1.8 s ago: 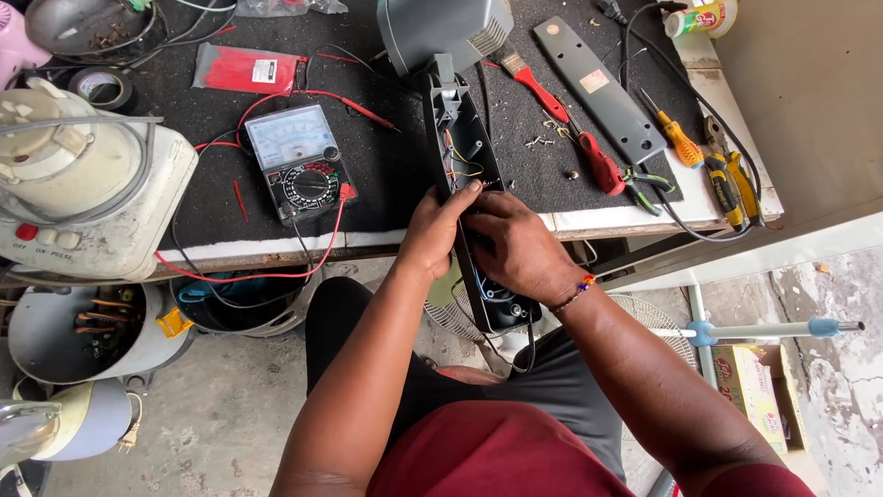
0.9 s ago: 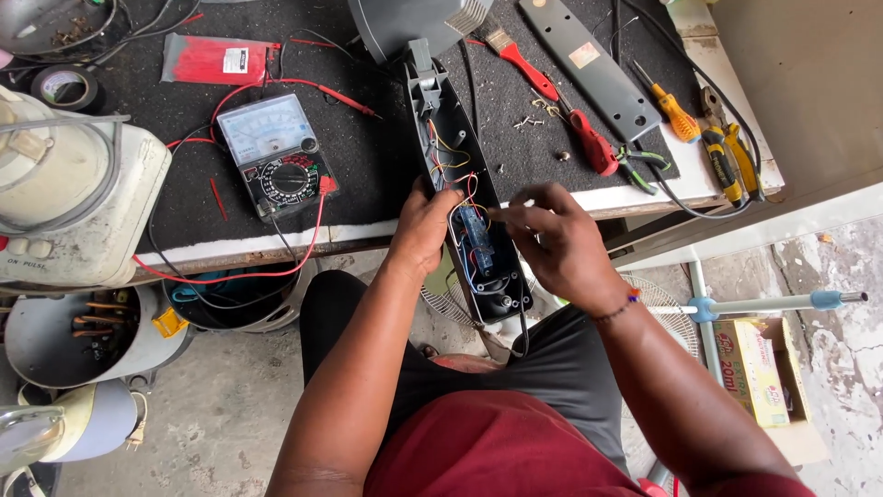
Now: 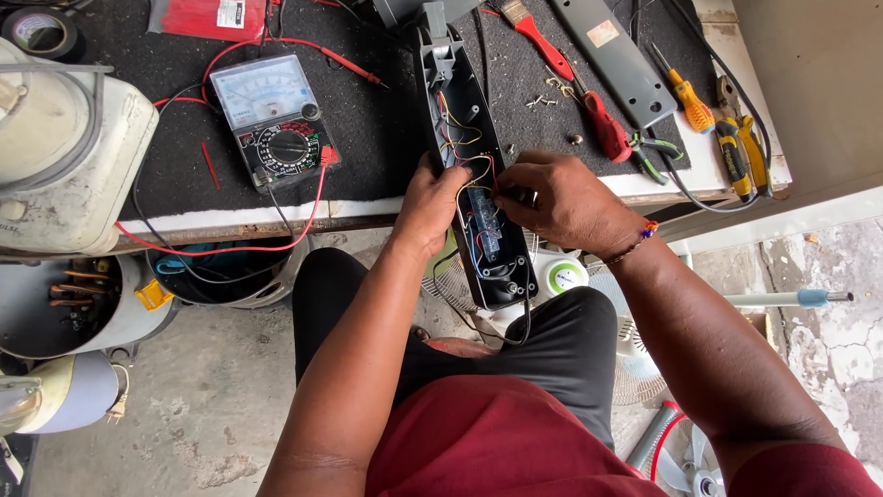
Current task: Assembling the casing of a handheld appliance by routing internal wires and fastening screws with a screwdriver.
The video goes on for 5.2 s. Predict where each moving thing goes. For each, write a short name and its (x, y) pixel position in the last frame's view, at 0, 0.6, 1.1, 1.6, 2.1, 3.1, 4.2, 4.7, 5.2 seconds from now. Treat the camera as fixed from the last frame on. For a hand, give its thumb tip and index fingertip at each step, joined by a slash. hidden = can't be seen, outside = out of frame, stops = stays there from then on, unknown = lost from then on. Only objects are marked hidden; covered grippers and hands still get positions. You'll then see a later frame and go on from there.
gray fan motor with black neck housing: (464, 131) (463, 128) (464, 128) (463, 128) (463, 127) (465, 130) (462, 119) (461, 122) (436, 116)
gray plastic cover plate: (608, 44) (608, 44) (608, 44) (608, 44) (608, 44) (608, 44) (603, 6) (539, 161) (487, 165)
left hand: (472, 164)/(462, 154) (475, 164)/(466, 151) (471, 160)/(462, 152) (473, 161)/(462, 152) (471, 161)/(461, 154) (480, 162)/(466, 155) (482, 149)/(466, 146) (479, 143)/(465, 146) (462, 125)/(440, 145)
right hand: (497, 200)/(494, 189) (487, 198)/(492, 191) (493, 204)/(493, 195) (495, 199)/(491, 186) (492, 201)/(496, 196) (554, 162)/(555, 152) (615, 74)/(657, 32) (537, 242)/(566, 185) (487, 248)/(521, 182)

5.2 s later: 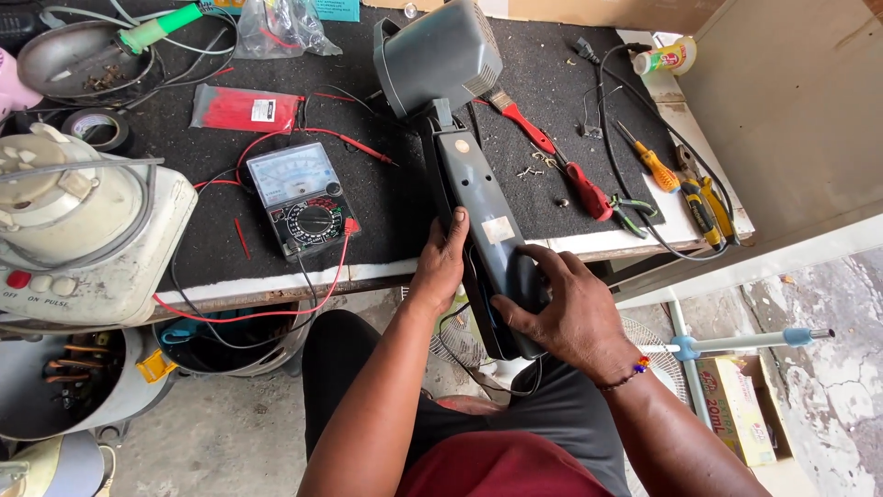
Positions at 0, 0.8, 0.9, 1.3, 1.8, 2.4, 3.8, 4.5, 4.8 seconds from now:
left hand: (470, 199)/(445, 213) (457, 197)/(446, 212) (455, 194)/(447, 210) (456, 190)/(448, 207) (456, 190)/(450, 207) (453, 193)/(454, 206) (514, 221)/(471, 210) stops
right hand: (497, 304)/(523, 244) (498, 300)/(529, 245) (493, 302)/(526, 246) (488, 302)/(517, 251) (481, 312)/(516, 252) (492, 308)/(523, 246) (481, 316)/(508, 255) (546, 335)/(535, 308) (537, 327)/(532, 309)

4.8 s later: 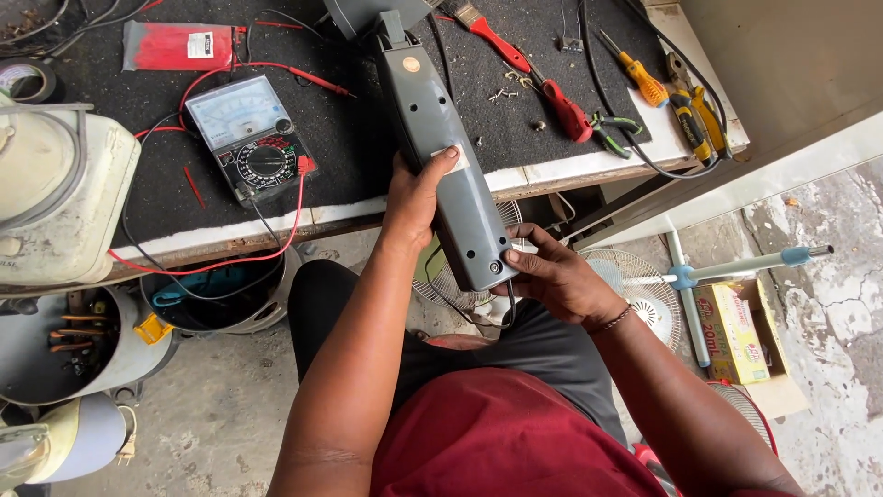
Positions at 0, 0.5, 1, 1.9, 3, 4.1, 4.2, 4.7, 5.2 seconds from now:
gray fan motor with black neck housing: (400, 117) (401, 117) (403, 116) (399, 119) (398, 117) (389, 60) (388, 58) (389, 49) (393, 58)
small metal screw: hidden hidden hidden hidden hidden hidden (449, 81) (483, 69) (474, 91)
left hand: (466, 143)/(433, 137) (467, 145)/(433, 136) (466, 144)/(435, 139) (473, 147)/(434, 138) (466, 144)/(432, 137) (454, 155)/(425, 146) (453, 154)/(425, 144) (451, 146)/(423, 142) (439, 149)/(426, 131)
right hand: (507, 254)/(505, 238) (499, 258)/(493, 238) (491, 278)/(477, 248) (489, 271)/(475, 254) (524, 215)/(511, 229) (473, 83)/(469, 65) (455, 84)/(448, 69) (486, 81)/(480, 70) (437, 143)/(440, 128)

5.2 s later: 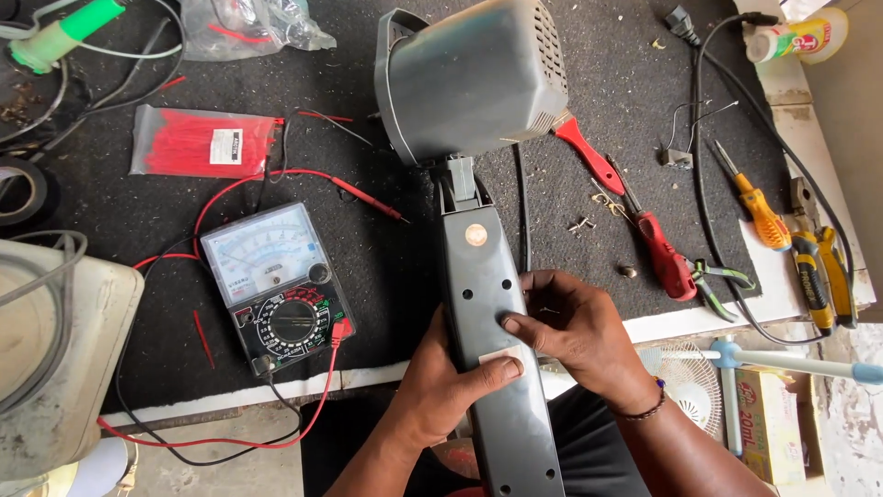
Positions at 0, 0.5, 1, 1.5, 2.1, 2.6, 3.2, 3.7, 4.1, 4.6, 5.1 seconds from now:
gray fan motor with black neck housing: (464, 214) (466, 216) (459, 226) (453, 239) (463, 221) stops
gray plastic cover plate: (499, 367) (504, 370) (502, 377) (497, 387) (504, 364) stops
red-handled screwdriver: (660, 248) (660, 248) (660, 248) (660, 248) (657, 245) (794, 275) (621, 443) (614, 449) (620, 429) (627, 437) (629, 395)
small metal screw: (561, 262) (544, 279) (473, 297) (469, 299) (470, 296) (470, 296) (470, 296) (470, 296) (470, 296) (470, 296) hidden
left hand: (513, 366)/(492, 304) (498, 340)/(491, 303) (516, 339)/(488, 328) (513, 349)/(483, 336) (495, 342)/(491, 305) (495, 343)/(492, 310) (496, 351)/(499, 306) (497, 352)/(497, 306) (496, 350)/(497, 307) (497, 349)/(495, 308) (497, 343)/(496, 306)
right hand: (505, 324)/(509, 294) (548, 300)/(542, 272) (480, 307)/(473, 292) (478, 309)/(468, 292) (650, 271)/(674, 241) (772, 269)/(814, 274) (621, 445)/(715, 436) (605, 453)/(697, 448) (608, 429)/(690, 422) (621, 441)/(714, 435) (636, 401)/(716, 376)

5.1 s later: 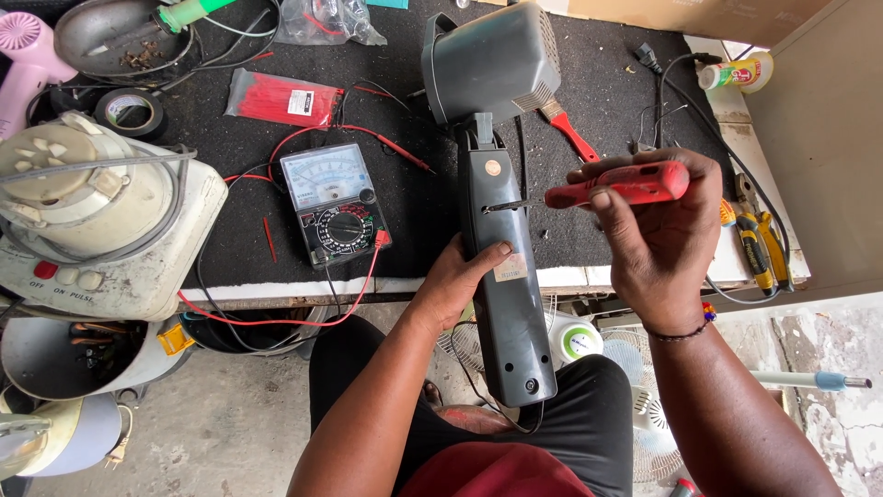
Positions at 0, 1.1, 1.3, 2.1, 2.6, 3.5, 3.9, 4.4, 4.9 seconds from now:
red-handled screwdriver: (597, 191) (595, 182) (598, 184) (561, 214) (564, 179) (543, 192) (543, 189) (519, 208) (536, 192)
right hand: (601, 195)/(647, 171) (605, 182)/(644, 158) (609, 186)/(645, 159) (537, 233)/(600, 178) (571, 191)/(574, 119) (546, 199)/(566, 168) (535, 223)/(586, 138) (549, 211)/(551, 179) (553, 180)/(617, 163)

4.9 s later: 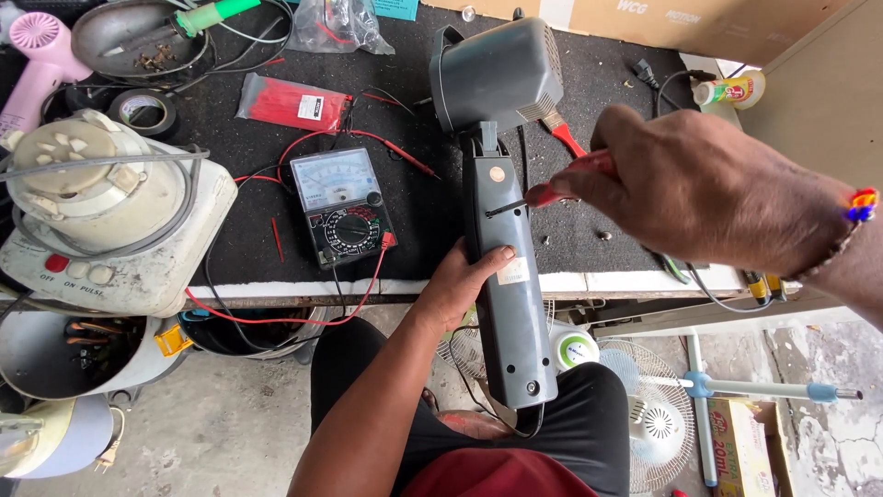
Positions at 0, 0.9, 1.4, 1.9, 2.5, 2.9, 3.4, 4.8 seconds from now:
red-handled screwdriver: (549, 192) (561, 180) (565, 178) (560, 182) (551, 186) stops
right hand: (563, 182)/(624, 167) (552, 208)/(595, 134) (557, 198)/(607, 128) (551, 205)/(588, 146) (554, 205)/(563, 172) (563, 194)/(590, 163) (563, 201)/(563, 168) (545, 197)/(582, 159)

